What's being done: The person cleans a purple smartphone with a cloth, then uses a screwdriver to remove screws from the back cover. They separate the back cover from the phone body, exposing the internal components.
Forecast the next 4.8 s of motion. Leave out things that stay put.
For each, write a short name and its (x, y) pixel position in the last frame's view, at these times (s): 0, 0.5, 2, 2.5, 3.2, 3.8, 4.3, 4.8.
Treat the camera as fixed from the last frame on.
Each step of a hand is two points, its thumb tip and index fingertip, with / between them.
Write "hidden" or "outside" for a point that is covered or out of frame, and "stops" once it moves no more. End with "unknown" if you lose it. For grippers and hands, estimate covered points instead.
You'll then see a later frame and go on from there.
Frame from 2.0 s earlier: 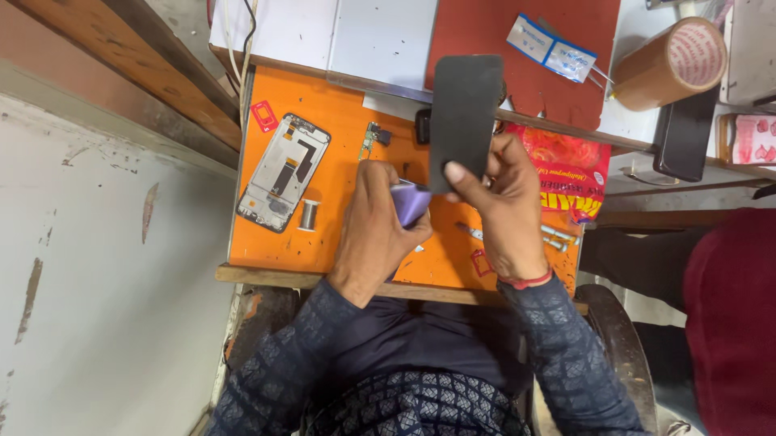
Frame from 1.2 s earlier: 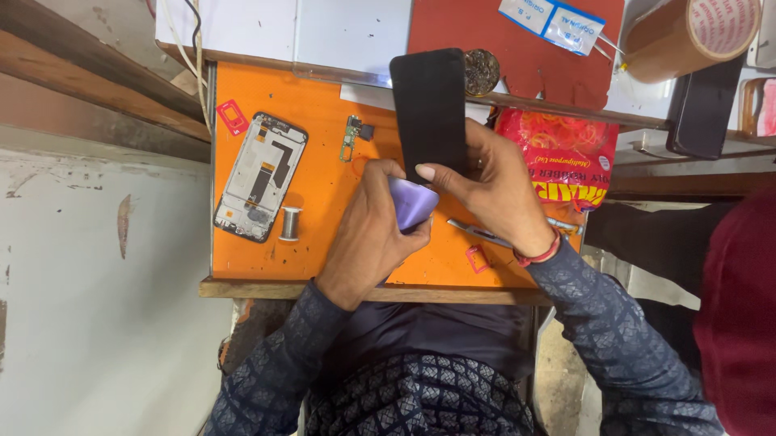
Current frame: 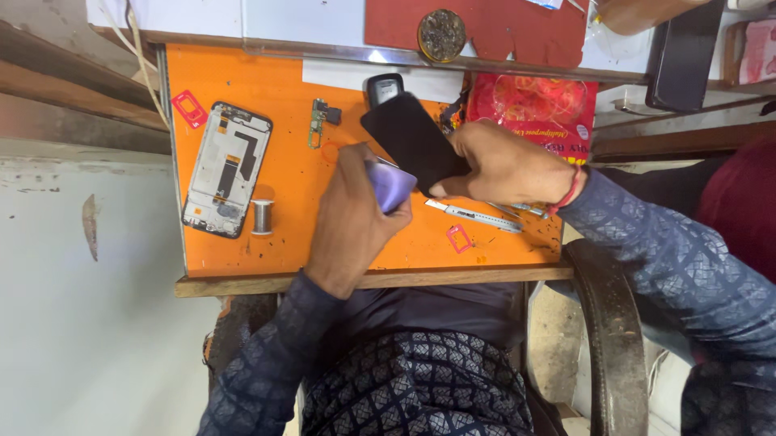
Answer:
purple smartphone: (388, 188) (389, 191) (375, 232) (381, 241) (384, 251) (386, 256) (386, 262) (387, 266)
thin black pry card: (415, 143) (484, 125) (479, 253) (494, 275) (487, 304) (469, 291) (439, 277) (454, 281)
left hand: (407, 197)/(368, 156) (405, 195)/(383, 162) (342, 249)/(359, 237) (341, 266)/(360, 246) (336, 277)/(358, 258) (340, 276)/(357, 263) (331, 287)/(351, 272) (335, 287)/(353, 277)
right hand: (440, 192)/(454, 183) (434, 171)/(433, 161) (419, 234)/(419, 228) (449, 269)/(430, 243) (414, 266)/(418, 250) (419, 282)/(417, 254) (413, 260)/(407, 241) (406, 263)/(409, 247)

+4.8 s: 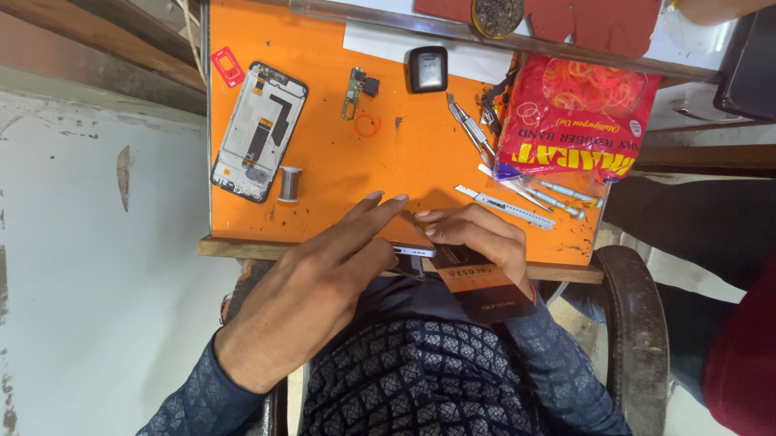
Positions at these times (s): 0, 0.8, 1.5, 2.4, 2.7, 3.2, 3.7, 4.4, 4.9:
purple smartphone: (410, 256) (409, 256) (403, 231) (396, 224) (400, 224) (385, 222) (378, 250) (409, 197) (418, 195)
thin black pry card: (479, 280) (466, 268) (485, 184) (448, 166) stops
left hand: (354, 271)/(374, 263) (348, 280)/(372, 263) (363, 258)/(391, 237) (380, 254)/(350, 209) (379, 258)/(356, 180) (402, 248)/(370, 181) (370, 246)/(368, 214) (399, 243)/(409, 213) (388, 223)/(396, 204)
right hand: (428, 253)/(433, 238) (423, 257)/(428, 228) (457, 221)/(466, 199) (423, 250)/(419, 226) (421, 239)/(419, 218) (411, 254)/(407, 218) (393, 276)/(393, 252) (420, 247)/(436, 207) (445, 232)/(452, 204)

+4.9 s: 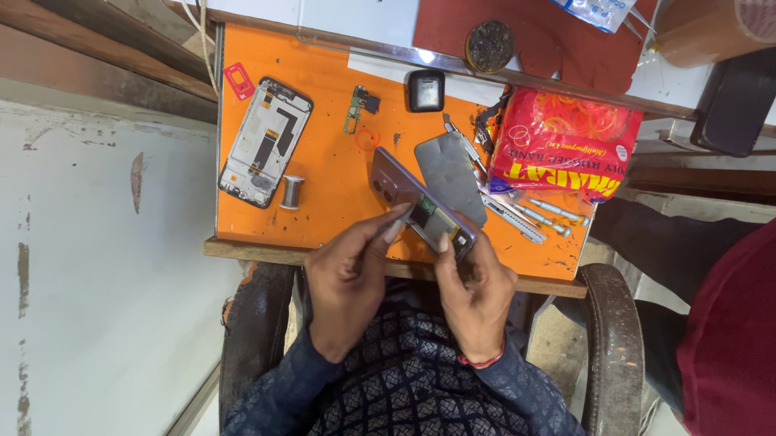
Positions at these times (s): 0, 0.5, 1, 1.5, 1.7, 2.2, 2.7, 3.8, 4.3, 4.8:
purple smartphone: (420, 205) (413, 195) (419, 196) (397, 199) (397, 198) (395, 193) (395, 195) (368, 194) (361, 191) (375, 185)
left hand: (390, 230)/(398, 213) (391, 247)/(419, 217) (419, 236)/(402, 200) (400, 209)/(382, 173) (391, 213)/(387, 187) (385, 214)/(384, 199) (383, 215)/(381, 193) (365, 194)/(329, 141) (363, 193)/(330, 144) (377, 192)/(339, 139)
right hand: (443, 242)/(451, 216) (443, 245)/(448, 217) (439, 218)/(448, 179) (406, 226)/(409, 189) (402, 221)/(406, 189) (401, 215)/(407, 189) (404, 218)/(409, 193) (387, 213)/(385, 189) (379, 222)/(378, 193) (401, 212)/(400, 186)

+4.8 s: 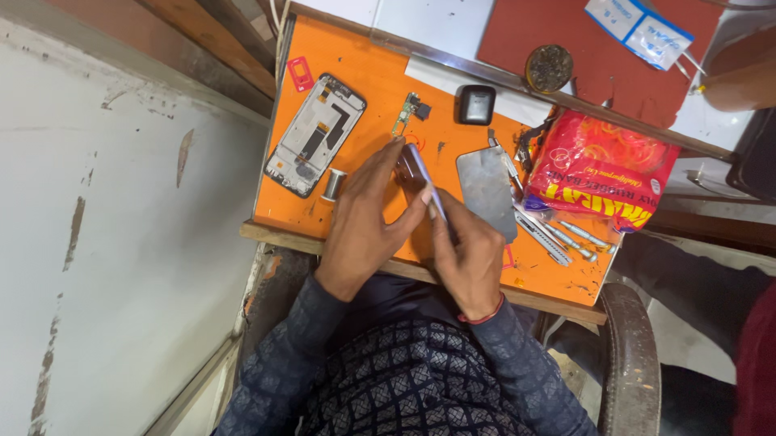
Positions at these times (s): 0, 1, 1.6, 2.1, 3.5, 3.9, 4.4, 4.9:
purple smartphone: (421, 188) (437, 183) (433, 183) (438, 195) (431, 207) (444, 208) (442, 201) (433, 182)
thin black pry card: (487, 194) (489, 188) (515, 190) (488, 185) (486, 161) (475, 153) (485, 135) (493, 160)
left hand: (424, 194)/(396, 139) (441, 208)/(430, 140) (436, 215)/(414, 166) (459, 222)/(421, 176) (441, 202)/(439, 146) (450, 213)/(434, 148) (468, 227)/(411, 157) (431, 218)/(424, 145)
right hand: (440, 217)/(441, 192) (475, 224)/(502, 189) (516, 216)/(542, 212) (464, 206)/(473, 193) (465, 168)/(466, 167) (463, 158)/(471, 151) (466, 152)/(480, 150) (477, 176)/(485, 172)

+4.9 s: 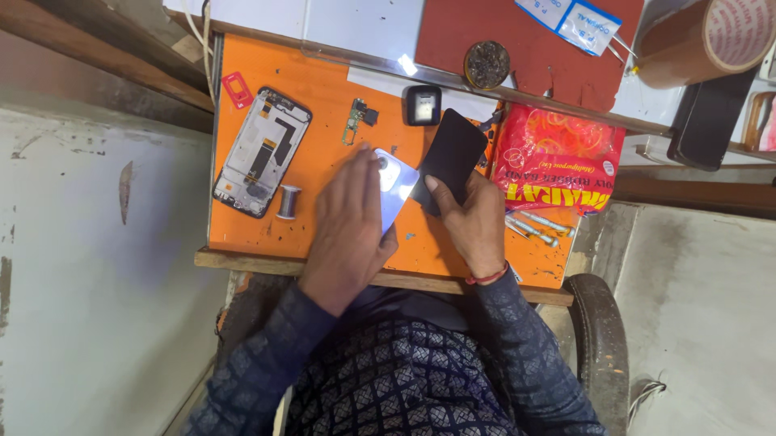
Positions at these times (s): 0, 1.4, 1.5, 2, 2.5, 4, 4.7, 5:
purple smartphone: (386, 194) (381, 200) (380, 201) (377, 197) (379, 196) (379, 197) (398, 212) (398, 210)
thin black pry card: (449, 161) (447, 170) (446, 170) (448, 169) (437, 159) (438, 169) (446, 146) (450, 180)
left hand: (389, 229)/(372, 158) (389, 227)/(366, 169) (388, 229)/(364, 169) (387, 224)/(361, 164) (385, 227)/(361, 164) (390, 222)/(358, 172) (360, 232)/(403, 177) (364, 249)/(413, 176)
right hand: (431, 181)/(440, 176) (430, 182)/(436, 179) (428, 180)/(434, 176) (422, 183)/(428, 183) (420, 178)/(429, 179) (422, 198)/(437, 198) (432, 167)/(445, 153) (431, 208)/(439, 208)

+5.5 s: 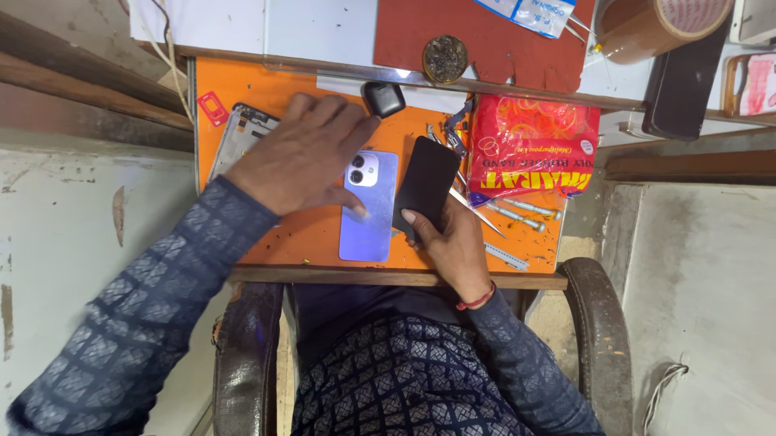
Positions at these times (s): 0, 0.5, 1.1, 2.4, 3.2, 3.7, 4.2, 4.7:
purple smartphone: (367, 206) (367, 206) (370, 206) (385, 213) (374, 196) (368, 192) stops
thin black pry card: (426, 189) (426, 189) (426, 186) (410, 145) (418, 143) (413, 164) (410, 163) (408, 170)
left hand: (354, 216)/(367, 121) (367, 201)/(348, 135) (342, 218)/(414, 162) (396, 211)/(372, 158) (359, 167)/(336, 178) (357, 173)/(337, 173) (352, 173)/(334, 172) (350, 167)/(329, 173)
right hand: (406, 214)/(412, 206) (407, 213)/(416, 207) (406, 211)/(418, 205) (408, 169)/(420, 146) (402, 176)/(406, 164) (413, 195)/(420, 182) (404, 202)/(434, 200) (406, 205)/(433, 199)

